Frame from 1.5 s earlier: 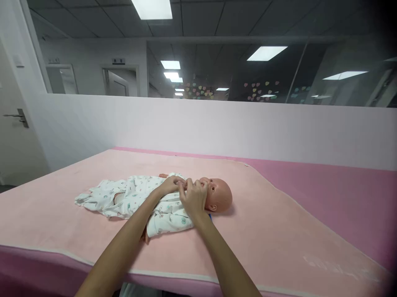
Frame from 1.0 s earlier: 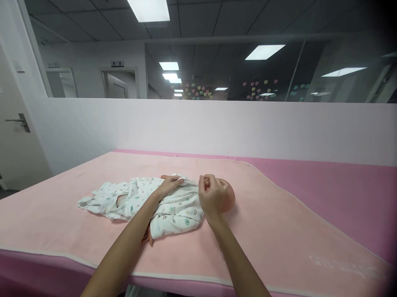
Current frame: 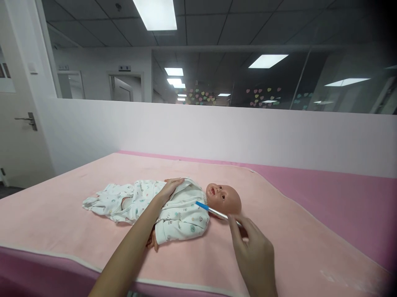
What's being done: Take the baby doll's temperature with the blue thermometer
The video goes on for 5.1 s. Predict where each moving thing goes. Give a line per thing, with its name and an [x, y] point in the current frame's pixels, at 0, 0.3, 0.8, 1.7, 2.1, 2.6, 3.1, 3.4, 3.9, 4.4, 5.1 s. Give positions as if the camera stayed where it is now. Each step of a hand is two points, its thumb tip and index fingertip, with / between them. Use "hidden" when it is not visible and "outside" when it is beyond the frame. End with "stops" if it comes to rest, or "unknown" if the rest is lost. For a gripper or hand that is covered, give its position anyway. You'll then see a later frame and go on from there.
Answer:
blue-tipped thermometer: [215, 212] [196, 186] hidden hidden hidden hidden hidden hidden hidden hidden hidden
left hand: [185, 180]/[189, 182] [184, 179]/[189, 181] [184, 179]/[188, 182] [184, 179]/[185, 186] [175, 180]/[176, 178] [174, 182]/[175, 187] [177, 181]/[174, 188] [180, 183]/[179, 184] stops
right hand: [231, 218]/[229, 224] [203, 181]/[204, 188] [191, 182]/[194, 181] [178, 184]/[178, 186] [178, 182]/[178, 185] [178, 183]/[178, 188] [177, 183]/[177, 185] [201, 171]/[200, 174] [210, 182]/[223, 190] [220, 184]/[215, 189] [221, 190]/[214, 188]

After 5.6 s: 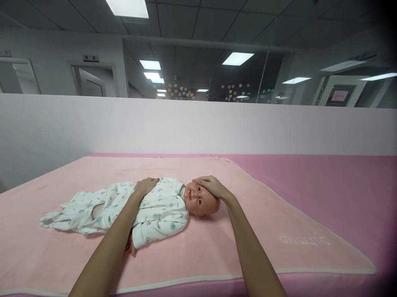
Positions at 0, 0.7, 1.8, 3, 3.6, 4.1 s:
blue-tipped thermometer: hidden hidden hidden hidden [171, 179] [179, 187]
left hand: [159, 179]/[157, 182] [159, 179]/[157, 182] [159, 178]/[159, 182] [175, 192]/[177, 190] [168, 177]/[172, 176] [171, 182]/[174, 183]
right hand: [198, 181]/[192, 182] [198, 179]/[193, 181] [199, 179]/[194, 180] [202, 176]/[199, 179] [176, 184]/[174, 186] [190, 182]/[190, 189]

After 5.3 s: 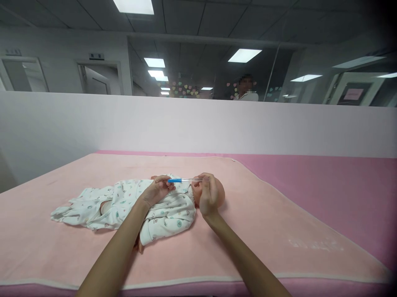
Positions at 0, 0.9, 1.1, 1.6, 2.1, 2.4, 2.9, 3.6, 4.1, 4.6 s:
blue-tipped thermometer: [185, 180] [208, 214] [213, 222] stops
left hand: [163, 183]/[167, 179] [183, 187]/[185, 187] [182, 187]/[185, 184] [187, 190]/[190, 189] [184, 193]/[191, 188] [185, 192]/[190, 183] [184, 191]/[189, 186] [184, 192]/[189, 187] [180, 180]/[182, 176] [168, 182]/[170, 182]
right hand: [208, 177]/[200, 179] [192, 200]/[188, 192] [183, 199]/[177, 186] [188, 195]/[184, 191] [187, 195]/[183, 190] [187, 195]/[185, 189] [187, 194]/[185, 190] [187, 195]/[186, 193] [187, 196]/[182, 193] [187, 197]/[184, 184]

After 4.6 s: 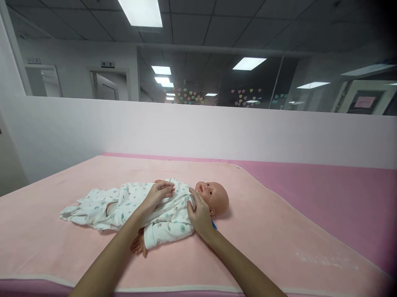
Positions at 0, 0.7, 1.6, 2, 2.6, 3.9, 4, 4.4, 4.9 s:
left hand: [173, 186]/[175, 186] [172, 195]/[174, 193] [174, 204]/[176, 193] [173, 200]/[174, 191] [173, 197]/[175, 192] [155, 202]/[161, 196] [154, 201]/[161, 196] [155, 200]/[161, 194] [158, 204]/[164, 194]
right hand: [191, 202]/[188, 189] [176, 203]/[175, 200] [178, 199]/[177, 198] [177, 199]/[177, 198] [179, 198]/[179, 197] [158, 200]/[156, 198] [161, 202]/[158, 200] [161, 201]/[156, 201] [161, 198]/[159, 198]

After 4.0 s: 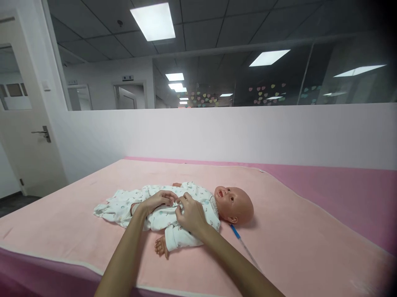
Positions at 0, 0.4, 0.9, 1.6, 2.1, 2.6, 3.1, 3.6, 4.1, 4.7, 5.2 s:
left hand: [174, 205]/[180, 199] [175, 203]/[179, 198] [177, 208]/[183, 198] [175, 210]/[182, 193] [177, 210]/[183, 190] [178, 207]/[183, 190] [178, 206]/[180, 194] [178, 207]/[181, 198] [178, 202]/[182, 197] [177, 200]/[182, 195] [171, 194]/[170, 183]
right hand: [180, 206]/[177, 204] [180, 205]/[175, 205] [180, 202]/[178, 202] [179, 208]/[176, 207] [180, 206]/[175, 203] [181, 204]/[175, 199] [184, 202]/[177, 199] [183, 201]/[178, 200] [181, 202]/[179, 195] stops

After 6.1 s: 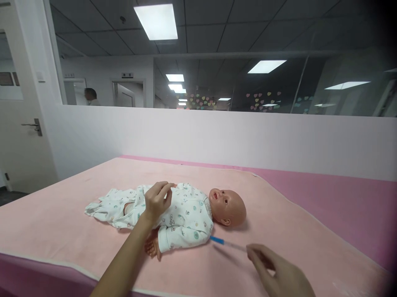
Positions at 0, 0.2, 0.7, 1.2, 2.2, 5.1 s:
blue-tipped thermometer: [213, 193] [208, 182] [192, 191] [192, 192] [229, 200] [232, 243]
left hand: [167, 188]/[174, 184] [172, 190]/[178, 184] [176, 191]/[181, 186] [177, 192]/[181, 188] [173, 191]/[176, 187] [240, 188]/[249, 155]

